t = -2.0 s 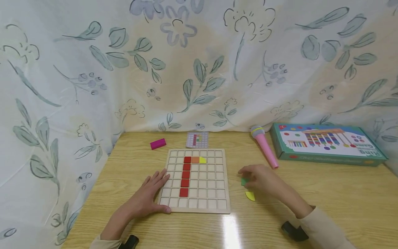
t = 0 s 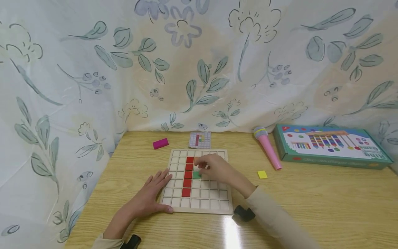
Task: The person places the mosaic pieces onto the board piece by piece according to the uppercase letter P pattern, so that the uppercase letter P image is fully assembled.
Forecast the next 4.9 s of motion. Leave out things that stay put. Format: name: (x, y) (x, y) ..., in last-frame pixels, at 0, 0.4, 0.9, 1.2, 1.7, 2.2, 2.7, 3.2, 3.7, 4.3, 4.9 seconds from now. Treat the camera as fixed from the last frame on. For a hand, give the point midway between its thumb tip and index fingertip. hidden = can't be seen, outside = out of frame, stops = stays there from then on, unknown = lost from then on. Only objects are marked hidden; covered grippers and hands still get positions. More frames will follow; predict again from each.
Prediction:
yellow quarter-circle tile: (253, 197) (253, 197) (252, 196) (250, 197) (241, 192) (215, 175) (204, 176) stops
right hand: (199, 170) (235, 171) (253, 197) (250, 200) (240, 191) (214, 175) (203, 172) (202, 172) (231, 169) (259, 176) (257, 178)

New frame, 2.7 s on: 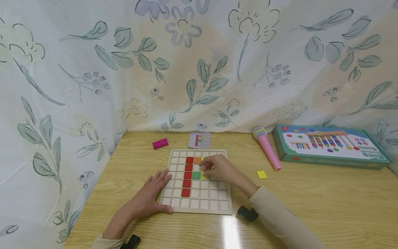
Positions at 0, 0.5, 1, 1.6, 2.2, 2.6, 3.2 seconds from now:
yellow square tile: (262, 174) (262, 174) (262, 174) (262, 174) (259, 176) (242, 172) (207, 166)
right hand: (203, 172) (202, 172) (231, 168) (258, 176) (256, 178) (242, 170) (206, 162)

